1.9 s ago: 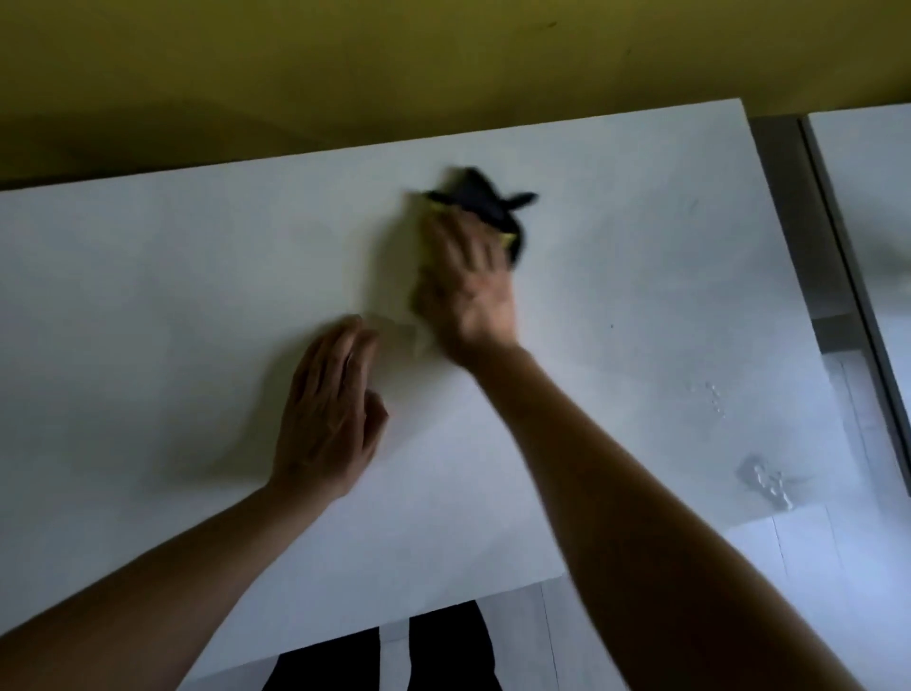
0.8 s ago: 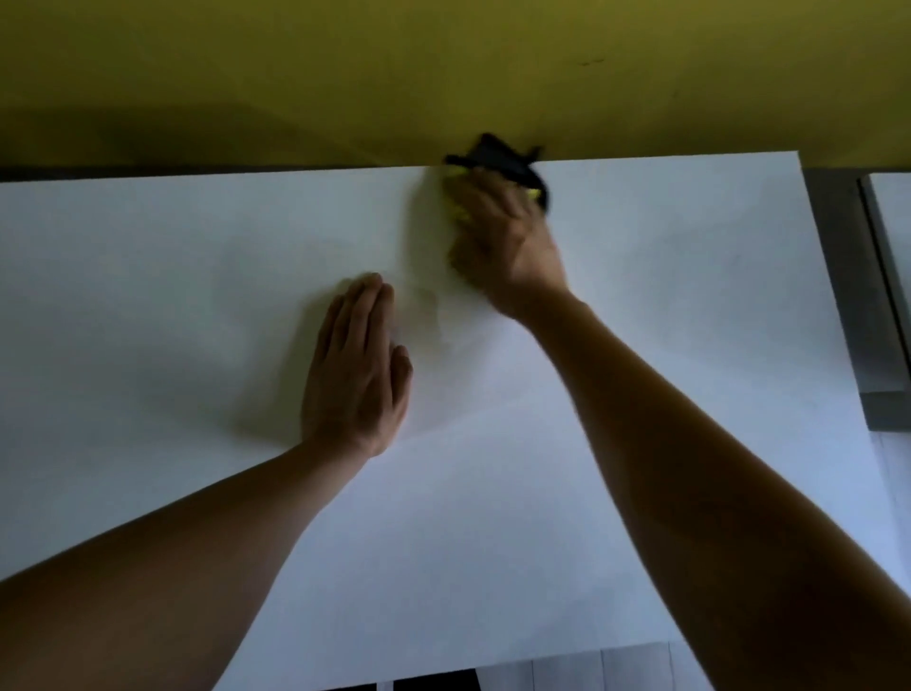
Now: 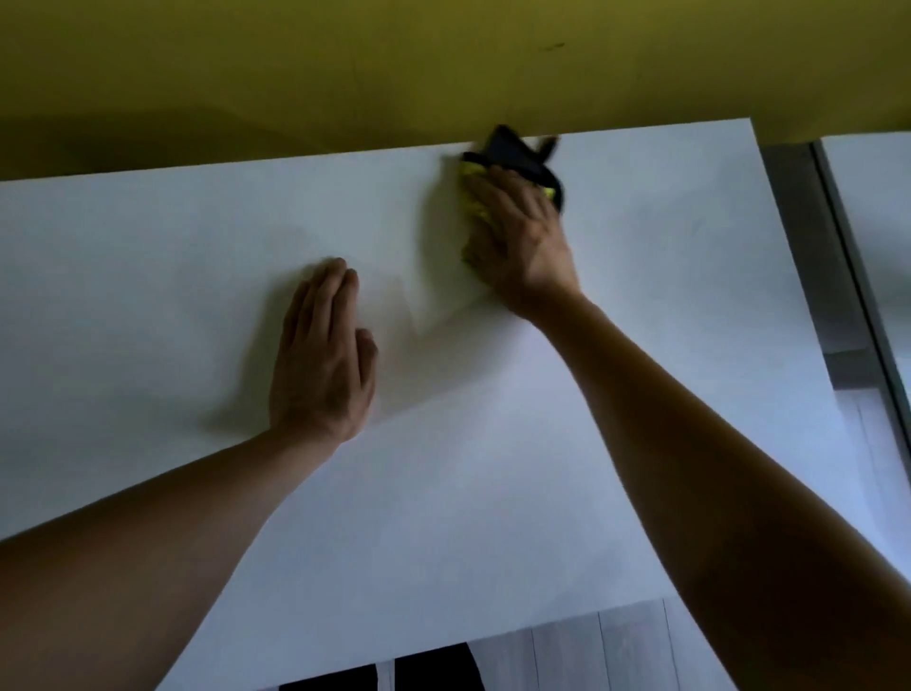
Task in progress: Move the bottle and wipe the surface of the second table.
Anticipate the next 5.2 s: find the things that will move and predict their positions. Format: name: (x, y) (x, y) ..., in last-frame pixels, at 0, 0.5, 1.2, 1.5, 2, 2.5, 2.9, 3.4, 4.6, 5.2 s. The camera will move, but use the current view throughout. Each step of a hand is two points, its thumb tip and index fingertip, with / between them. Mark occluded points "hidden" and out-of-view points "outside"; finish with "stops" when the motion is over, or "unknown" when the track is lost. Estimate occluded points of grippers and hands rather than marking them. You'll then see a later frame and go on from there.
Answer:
yellow and black cleaning cloth: (510, 180) (462, 276) (609, 368) (517, 433) (856, 491) (664, 504) (862, 487) (667, 394) (795, 302) (783, 208)
left hand: (357, 327)/(342, 271) (357, 330)/(344, 275) (361, 328)/(347, 277) (374, 343)/(389, 297) (584, 492)/(599, 432) (584, 481)/(602, 427) (571, 477)/(575, 414) (555, 466)/(553, 407) (557, 464)/(555, 403) (573, 323)/(570, 269)
right hand: (468, 239)/(477, 181) (414, 344)/(427, 284) (550, 403)/(574, 354) (475, 492)/(490, 427) (837, 507)/(854, 461) (619, 554)/(636, 494) (865, 499)/(882, 461) (621, 461)/(629, 395) (724, 329)/(743, 279) (730, 239)/(752, 189)

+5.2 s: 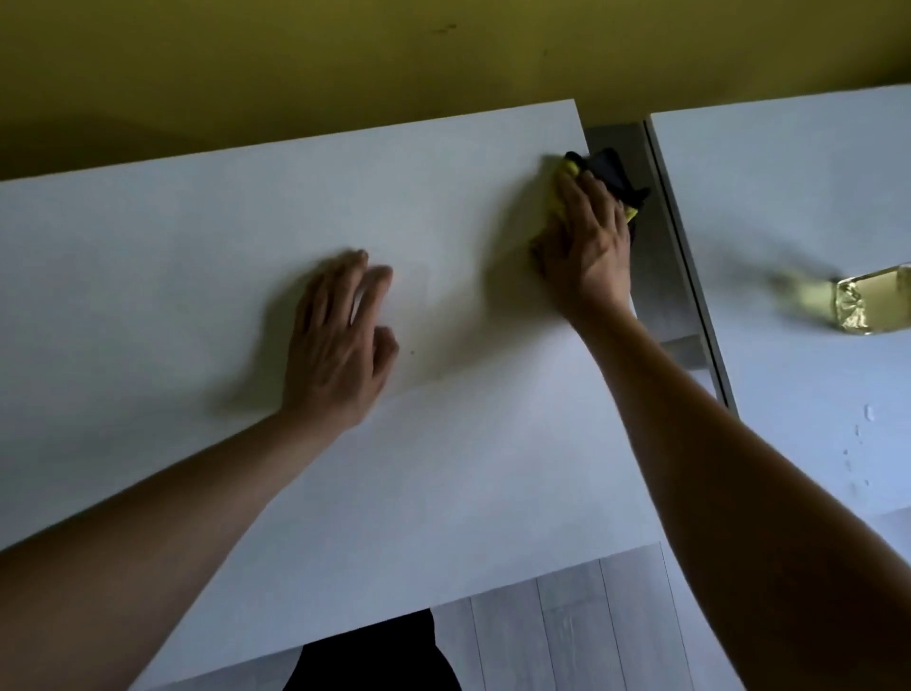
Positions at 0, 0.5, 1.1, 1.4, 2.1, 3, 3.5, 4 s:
yellow and black cleaning cloth: (595, 194) (467, 151) (404, 127) (552, 96) (577, 127) (598, 186) (607, 232) (594, 173)
left hand: (378, 327)/(376, 270) (386, 285)/(381, 231) (386, 282)/(378, 227) (388, 283)/(380, 229) (499, 294)/(507, 234) (501, 294)/(513, 236) stops
right hand: (548, 228)/(567, 175) (440, 212)/(439, 161) (379, 183)/(363, 137) (509, 123)/(515, 99) (567, 120)/(588, 117) (588, 185)/(614, 185) (604, 231)/(626, 230) (583, 174)/(621, 162)

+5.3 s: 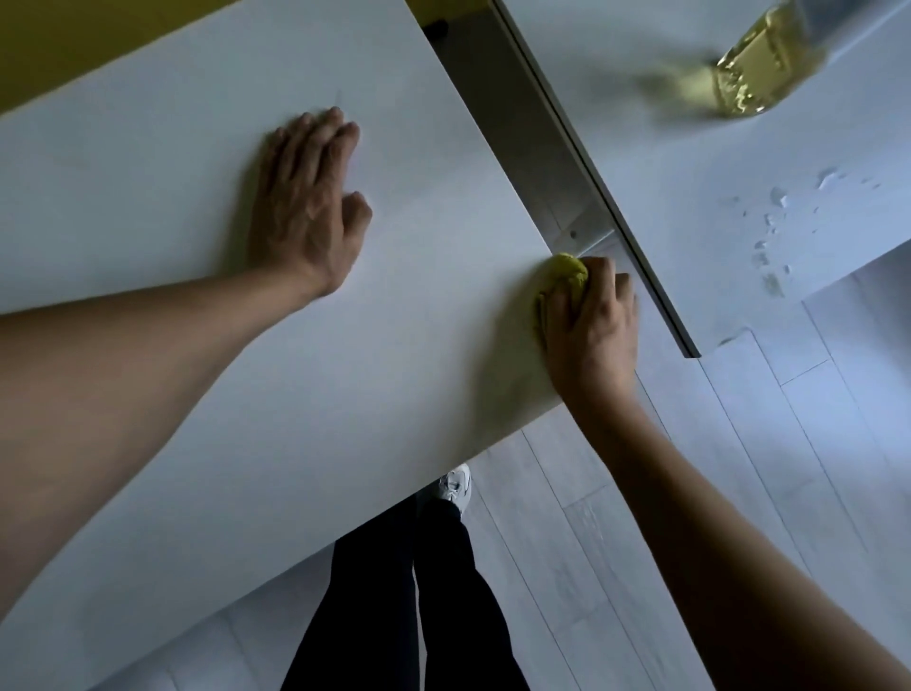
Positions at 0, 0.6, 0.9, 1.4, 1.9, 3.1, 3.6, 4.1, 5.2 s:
yellow and black cleaning cloth: (565, 281) (521, 205) (579, 311) (568, 272) (618, 342) (587, 371) (485, 429) (455, 451) (318, 540)
left hand: (350, 192)/(343, 122) (349, 190)/(342, 120) (350, 189)/(341, 119) (348, 194)/(342, 127) (311, 462)/(355, 408) (277, 479)/(323, 422) (280, 476)/(322, 420) (278, 480)/(321, 422) (269, 471)/(322, 423)
right hand: (563, 292)/(573, 276) (513, 214)/(539, 203) (574, 319)/(595, 302) (565, 272)/(598, 265) (622, 343)/(641, 355) (595, 377)/(613, 394) (488, 432)/(515, 444) (454, 455)/(482, 464) (296, 541)/(345, 533)

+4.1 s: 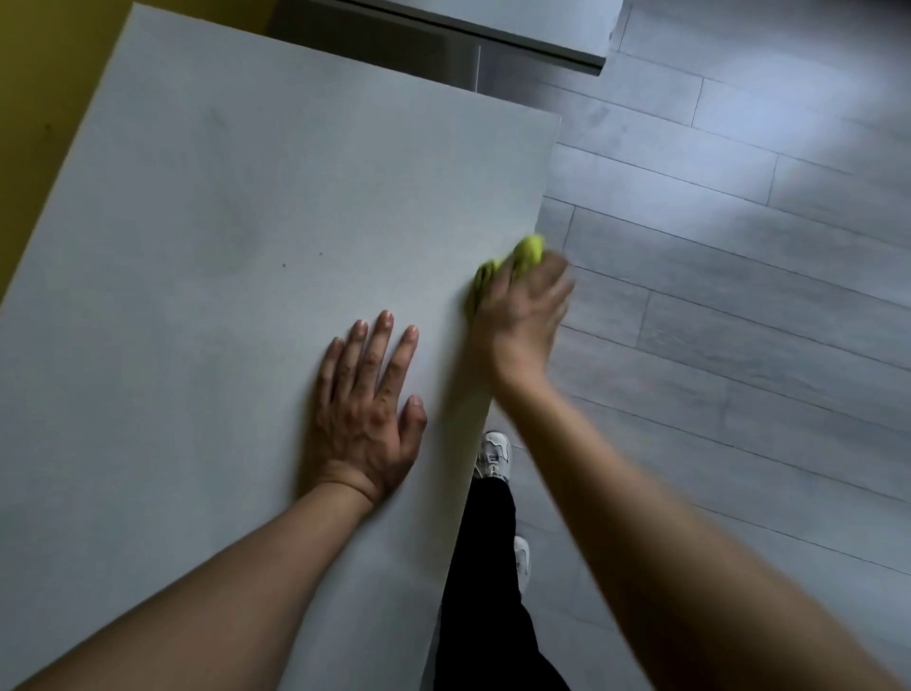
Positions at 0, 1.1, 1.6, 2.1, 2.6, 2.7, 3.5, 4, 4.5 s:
yellow and black cleaning cloth: (511, 268) (480, 409) (501, 296) (457, 481) (473, 417) (482, 384) (459, 474) (422, 636) (460, 486)
left hand: (414, 393)/(404, 328) (401, 388)/(406, 325) (397, 387)/(396, 332) outside/(339, 639) outside/(341, 632) outside/(340, 634) outside/(340, 630) outside/(332, 631) outside/(332, 635)
right hand: (512, 261)/(537, 264) (465, 412)/(494, 397) (503, 293)/(530, 291) (448, 489)/(482, 465) (470, 419)/(500, 411) (483, 387)/(512, 379) (456, 479)/(488, 460) (416, 653)/(453, 617) (458, 496)/(492, 470)

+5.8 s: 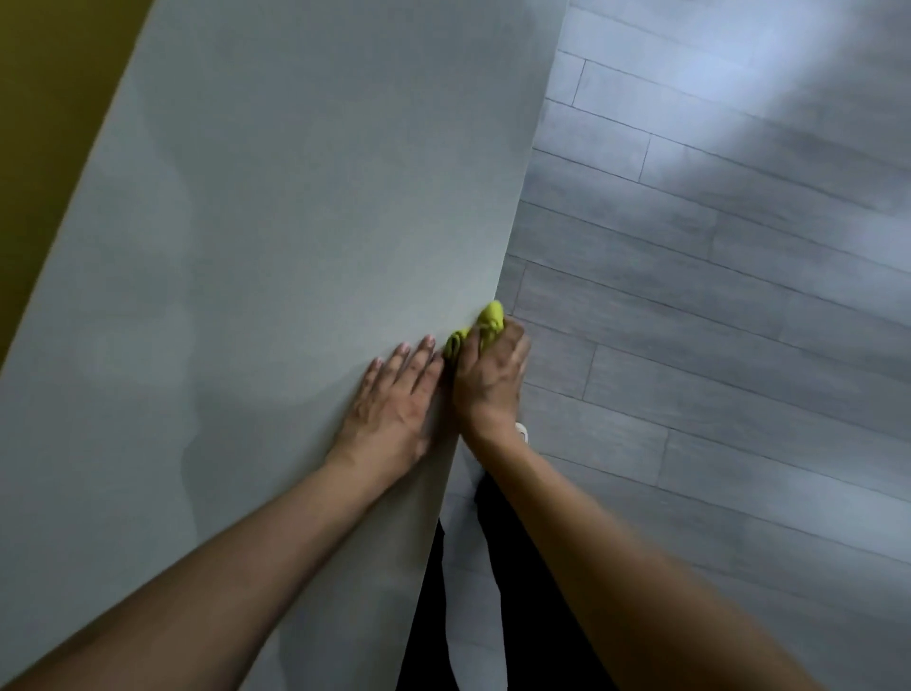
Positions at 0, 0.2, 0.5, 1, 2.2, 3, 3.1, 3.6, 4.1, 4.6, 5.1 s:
yellow and black cleaning cloth: (480, 328) (483, 322) (505, 215) (465, 382) (471, 363) (427, 539) (436, 498) (430, 528) (409, 606) (390, 683) (413, 578)
left hand: (428, 419)/(435, 341) (428, 443)/(436, 344) (433, 448)/(433, 338) (402, 464)/(429, 343) (375, 509)/(405, 379) (367, 555)/(394, 458) (361, 587)/(390, 472) (375, 581)/(382, 492) outside outside outside
right hand: (473, 329)/(496, 324) (478, 319)/(502, 318) (509, 207)/(528, 212) (458, 384)/(488, 370) (468, 361)/(492, 358) (423, 545)/(454, 526) (433, 504)/(461, 491) (425, 537)/(452, 514) (406, 616)/(435, 587) outside/(415, 658) (416, 584)/(448, 561)

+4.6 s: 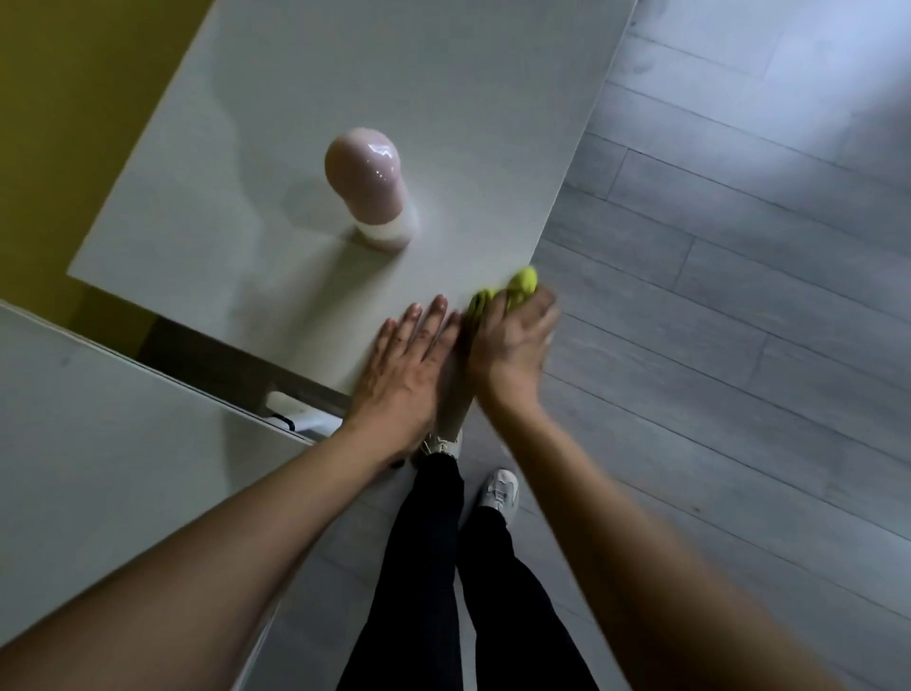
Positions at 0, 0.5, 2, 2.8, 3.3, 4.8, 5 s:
yellow and black cleaning cloth: (507, 295) (537, 217) (490, 224) (474, 380) (476, 435) (326, 379) (326, 378)
left hand: (435, 359)/(448, 300) (420, 366)/(449, 298) (548, 352)/(476, 332) (557, 232)/(514, 283) (540, 240)/(515, 294) (459, 297)/(443, 347) (430, 255)/(400, 328)
right hand: (504, 292)/(530, 289) (545, 202)/(570, 215) (492, 237)/(448, 216) (525, 339)/(516, 372) (495, 441)/(463, 467) (327, 381)/(306, 407) (321, 383)/(298, 416)

